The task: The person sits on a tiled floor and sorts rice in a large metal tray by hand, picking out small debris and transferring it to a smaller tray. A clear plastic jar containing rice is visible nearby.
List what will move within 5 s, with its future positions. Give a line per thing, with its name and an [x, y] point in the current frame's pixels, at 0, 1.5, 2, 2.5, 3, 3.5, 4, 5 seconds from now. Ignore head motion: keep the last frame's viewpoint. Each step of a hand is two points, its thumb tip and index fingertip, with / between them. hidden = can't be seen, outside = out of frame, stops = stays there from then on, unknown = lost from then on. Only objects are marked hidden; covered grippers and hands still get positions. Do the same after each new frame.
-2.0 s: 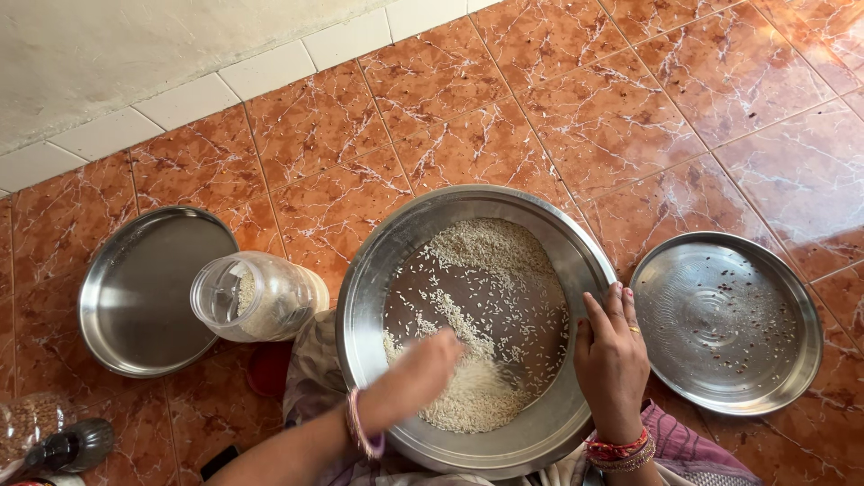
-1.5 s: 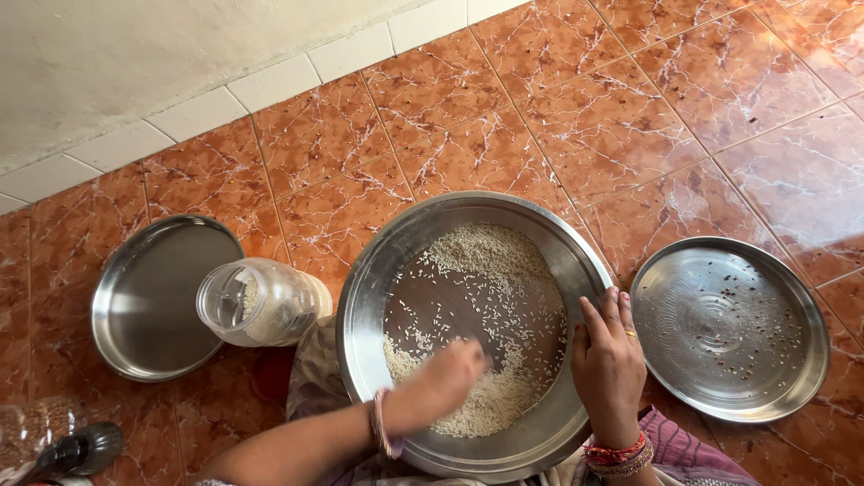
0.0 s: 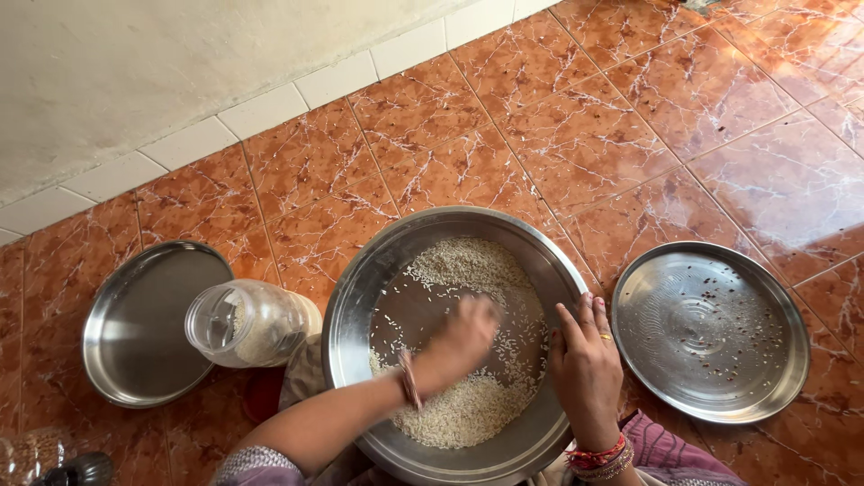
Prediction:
left hand: [484, 327]/[494, 318] [414, 303]/[414, 288] [452, 304]/[467, 299] [462, 307]/[462, 304] [470, 311]/[465, 308] [402, 270]/[397, 249] [438, 314]/[444, 310] [371, 230]/[365, 235]

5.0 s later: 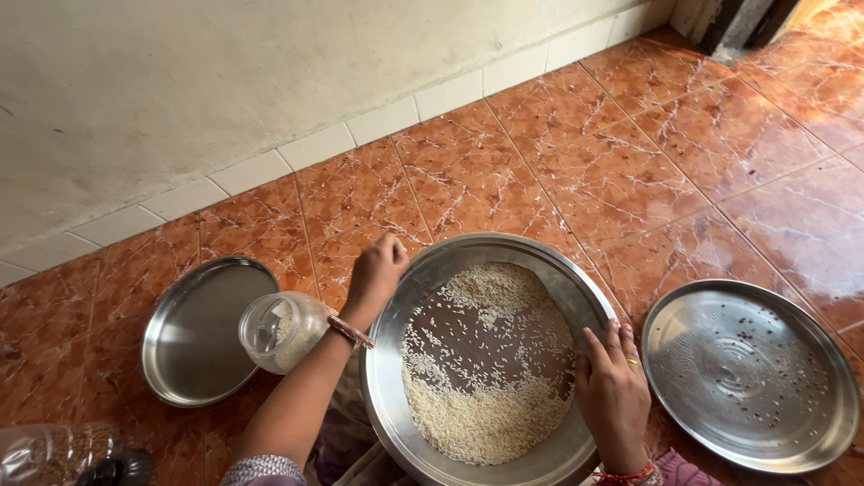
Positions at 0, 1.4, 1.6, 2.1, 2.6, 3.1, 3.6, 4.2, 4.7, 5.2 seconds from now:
left hand: [405, 251]/[399, 256] [460, 371]/[475, 354] [442, 332]/[446, 323] [482, 348]/[475, 344] [405, 267]/[405, 253] [487, 362]/[488, 364] [539, 338]/[551, 332] [465, 370]/[486, 379] [490, 360]/[507, 363] [492, 323]/[496, 322]

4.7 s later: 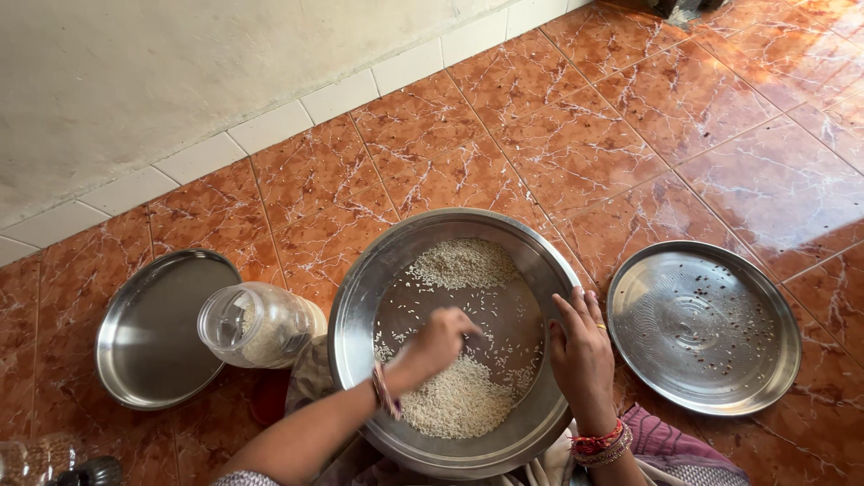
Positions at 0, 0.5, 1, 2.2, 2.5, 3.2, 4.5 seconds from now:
left hand: [462, 336]/[479, 339] [462, 301]/[467, 299] [466, 308]/[471, 311] [442, 297]/[449, 299] [485, 317]/[490, 318] [435, 337]/[441, 336] [450, 319]/[459, 317]

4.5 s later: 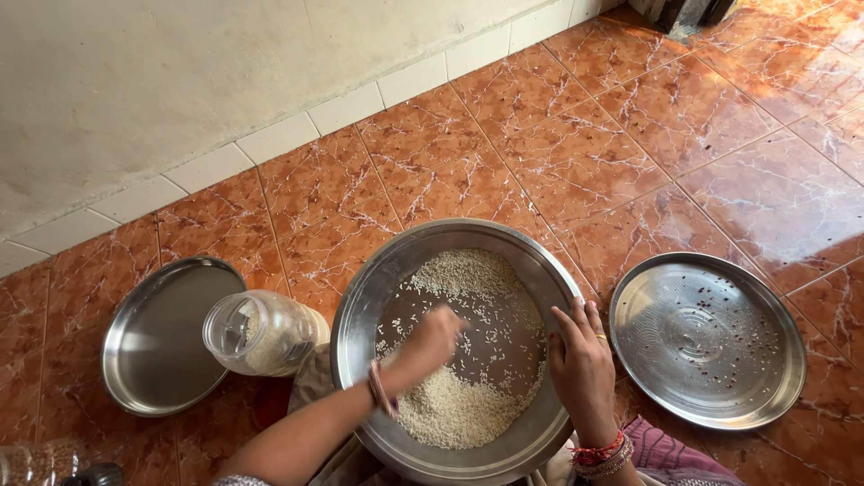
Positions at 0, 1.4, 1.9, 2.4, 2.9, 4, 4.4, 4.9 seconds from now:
left hand: [450, 331]/[459, 329] [448, 307]/[454, 304] [408, 285]/[412, 275] [426, 313]/[421, 297] [425, 354]/[428, 355] [417, 307]/[412, 295] [457, 363]/[467, 363] [435, 299]/[435, 292]

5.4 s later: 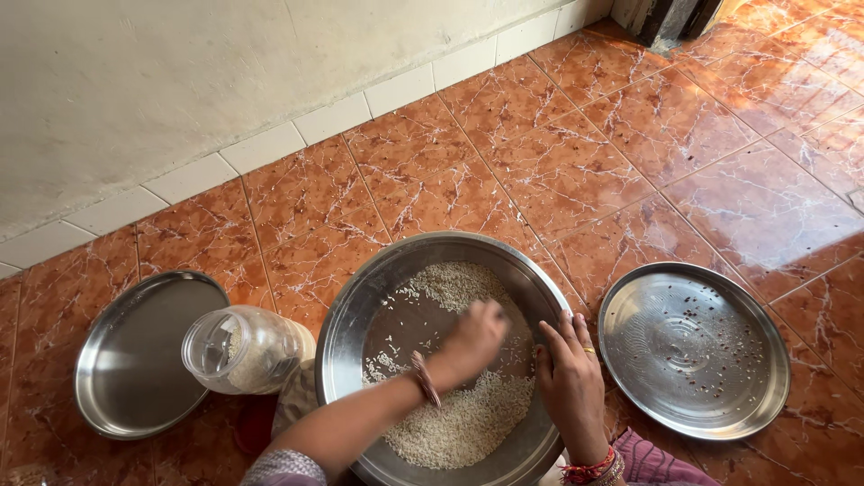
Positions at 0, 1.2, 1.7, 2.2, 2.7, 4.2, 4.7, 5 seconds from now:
loose white rice: [455, 417] [432, 416] [437, 415] [428, 407] [436, 420] [452, 417] [432, 411] [443, 422]
left hand: [503, 329]/[501, 325] [406, 295]/[410, 283] [415, 311]/[413, 294] [480, 445]/[478, 417] [390, 345]/[395, 339] [507, 316]/[505, 314] [399, 342]/[420, 345] [452, 390]/[435, 355]

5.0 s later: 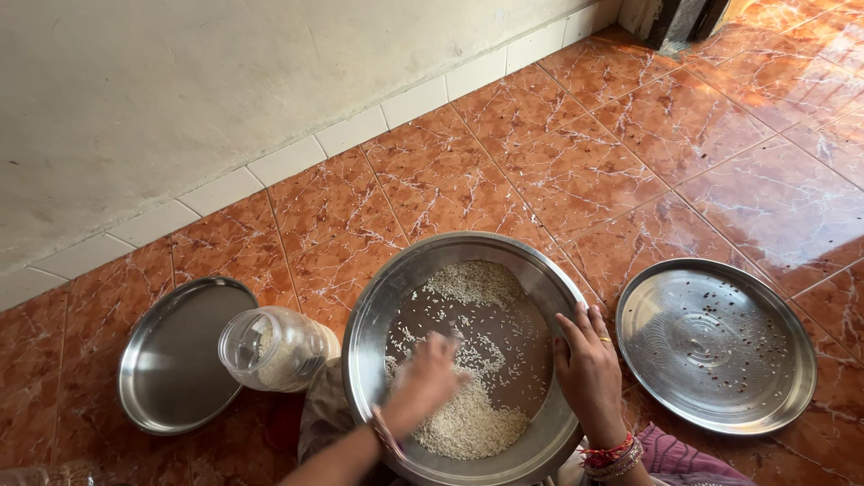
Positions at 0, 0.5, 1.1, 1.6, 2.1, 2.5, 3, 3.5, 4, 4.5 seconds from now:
left hand: [470, 382]/[453, 348] [425, 356]/[433, 353] [397, 304]/[403, 297] [444, 345]/[439, 338] [471, 324]/[473, 336] [496, 295]/[508, 289] [416, 295]/[423, 288] [418, 305]/[420, 299] [449, 314]/[448, 312] [454, 320]/[451, 313]

